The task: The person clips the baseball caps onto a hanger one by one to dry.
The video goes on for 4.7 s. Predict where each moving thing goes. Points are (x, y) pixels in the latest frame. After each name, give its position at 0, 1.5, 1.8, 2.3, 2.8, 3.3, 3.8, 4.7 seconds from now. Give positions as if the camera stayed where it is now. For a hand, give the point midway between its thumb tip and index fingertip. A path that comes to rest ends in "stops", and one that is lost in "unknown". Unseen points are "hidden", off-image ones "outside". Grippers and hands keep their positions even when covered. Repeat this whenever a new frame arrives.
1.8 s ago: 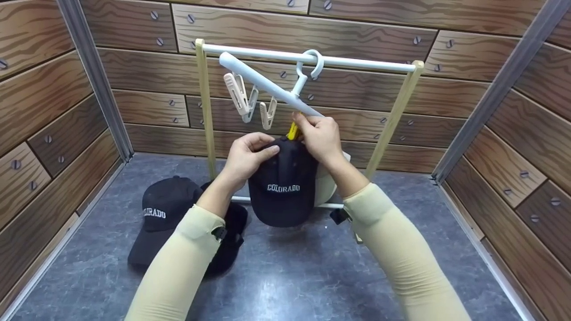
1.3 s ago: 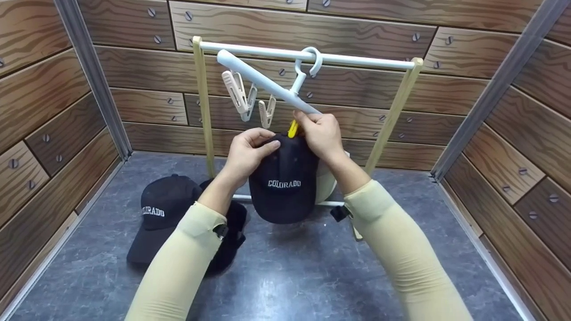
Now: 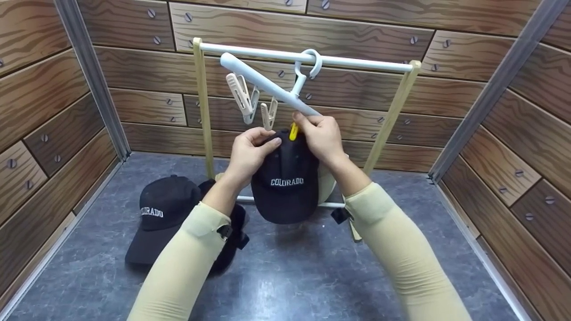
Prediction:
black COLORADO baseball cap: (285, 177) (289, 176) (291, 177) (292, 176) (291, 175) (290, 174) (289, 171) (295, 171)
left hand: (288, 143) (279, 153) (274, 157) (274, 161) (274, 162) (272, 164) (271, 170) (264, 181)
right hand: (303, 129) (303, 143) (304, 146) (309, 152) (313, 158) (317, 164) (319, 173) (318, 187)

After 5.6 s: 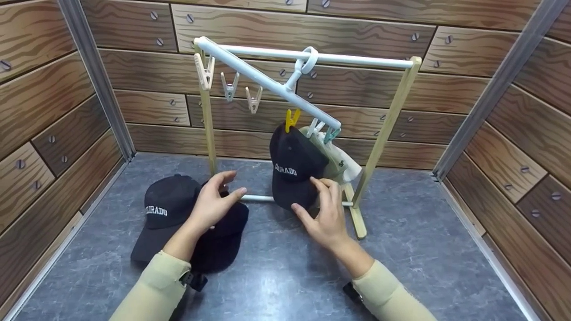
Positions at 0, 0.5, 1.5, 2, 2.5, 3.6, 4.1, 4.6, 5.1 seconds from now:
left hand: (251, 184) (245, 185) (211, 170) (192, 169) (178, 172) (172, 184) stops
right hand: (310, 194) (297, 199) (262, 207) (245, 208) (231, 202) (213, 197) (208, 195) (203, 197) (200, 197)

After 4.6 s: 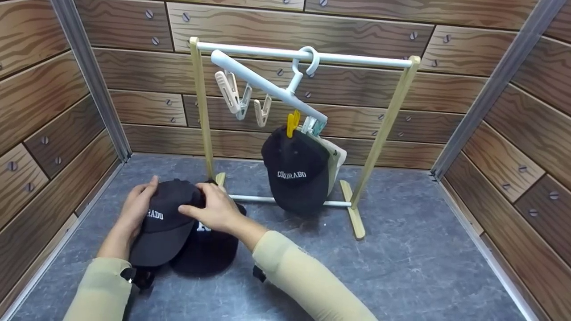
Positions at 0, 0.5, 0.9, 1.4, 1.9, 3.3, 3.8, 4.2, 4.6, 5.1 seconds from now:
black COLORADO baseball cap: (166, 219) (167, 223) (168, 225) (170, 227) (181, 224) (212, 218) (223, 215) (230, 212) (239, 206) (243, 201)
left hand: (168, 186) (172, 185) (175, 186) (177, 188) (189, 184) (217, 183) (228, 181) (235, 179) (242, 173) (246, 167)
right hand: (200, 199) (198, 198) (196, 201) (193, 203) (205, 195) (240, 189) (249, 188) (256, 185) (263, 180) (269, 174)

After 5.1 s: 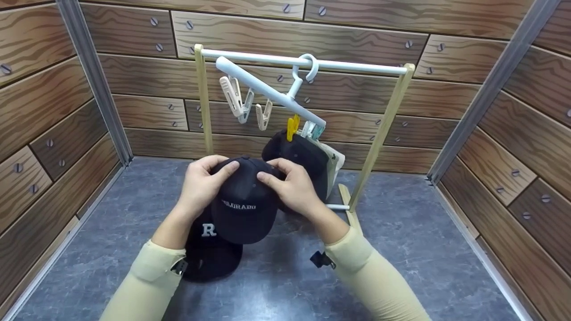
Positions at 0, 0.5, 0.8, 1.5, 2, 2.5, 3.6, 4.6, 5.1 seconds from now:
black COLORADO baseball cap: (244, 202) (248, 195) (248, 190) (251, 183) (250, 178) (251, 179) (248, 182) (251, 183) (257, 181)
left hand: (247, 169) (250, 162) (250, 157) (253, 147) (251, 144) (253, 144) (248, 148) (254, 148) (257, 147)
right hand: (269, 176) (272, 169) (274, 164) (277, 154) (276, 148) (269, 128) (262, 118) (270, 122) (271, 118)

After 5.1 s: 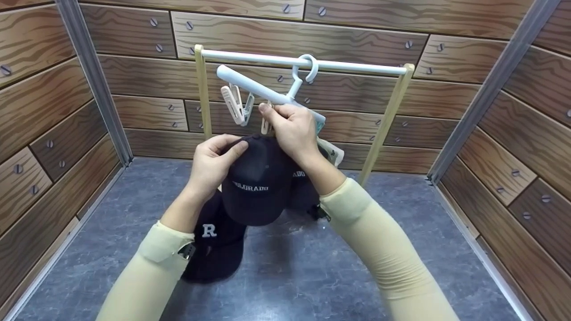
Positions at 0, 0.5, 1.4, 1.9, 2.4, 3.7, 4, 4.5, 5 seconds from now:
black COLORADO baseball cap: (257, 182) (259, 179) (263, 177) (268, 176) (268, 176) (273, 174) stops
left hand: (257, 148) (259, 146) (261, 141) (263, 140) (260, 143) (251, 159) (250, 165) (246, 173) (233, 180)
right hand: (271, 119) (273, 118) (275, 117) (275, 118) (276, 125) (294, 145) (299, 154) (309, 170) (306, 187)

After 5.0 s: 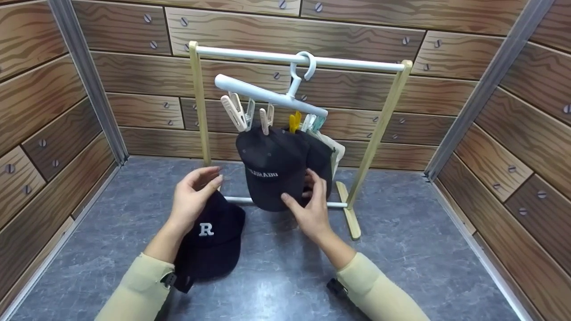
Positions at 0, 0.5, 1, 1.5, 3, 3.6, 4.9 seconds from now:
left hand: (230, 178) (215, 183) (204, 184) (202, 188) (209, 199) (212, 200) (210, 193)
right hand: (304, 185) (294, 200) (285, 206) (270, 220) (233, 210) (230, 213) (228, 212)

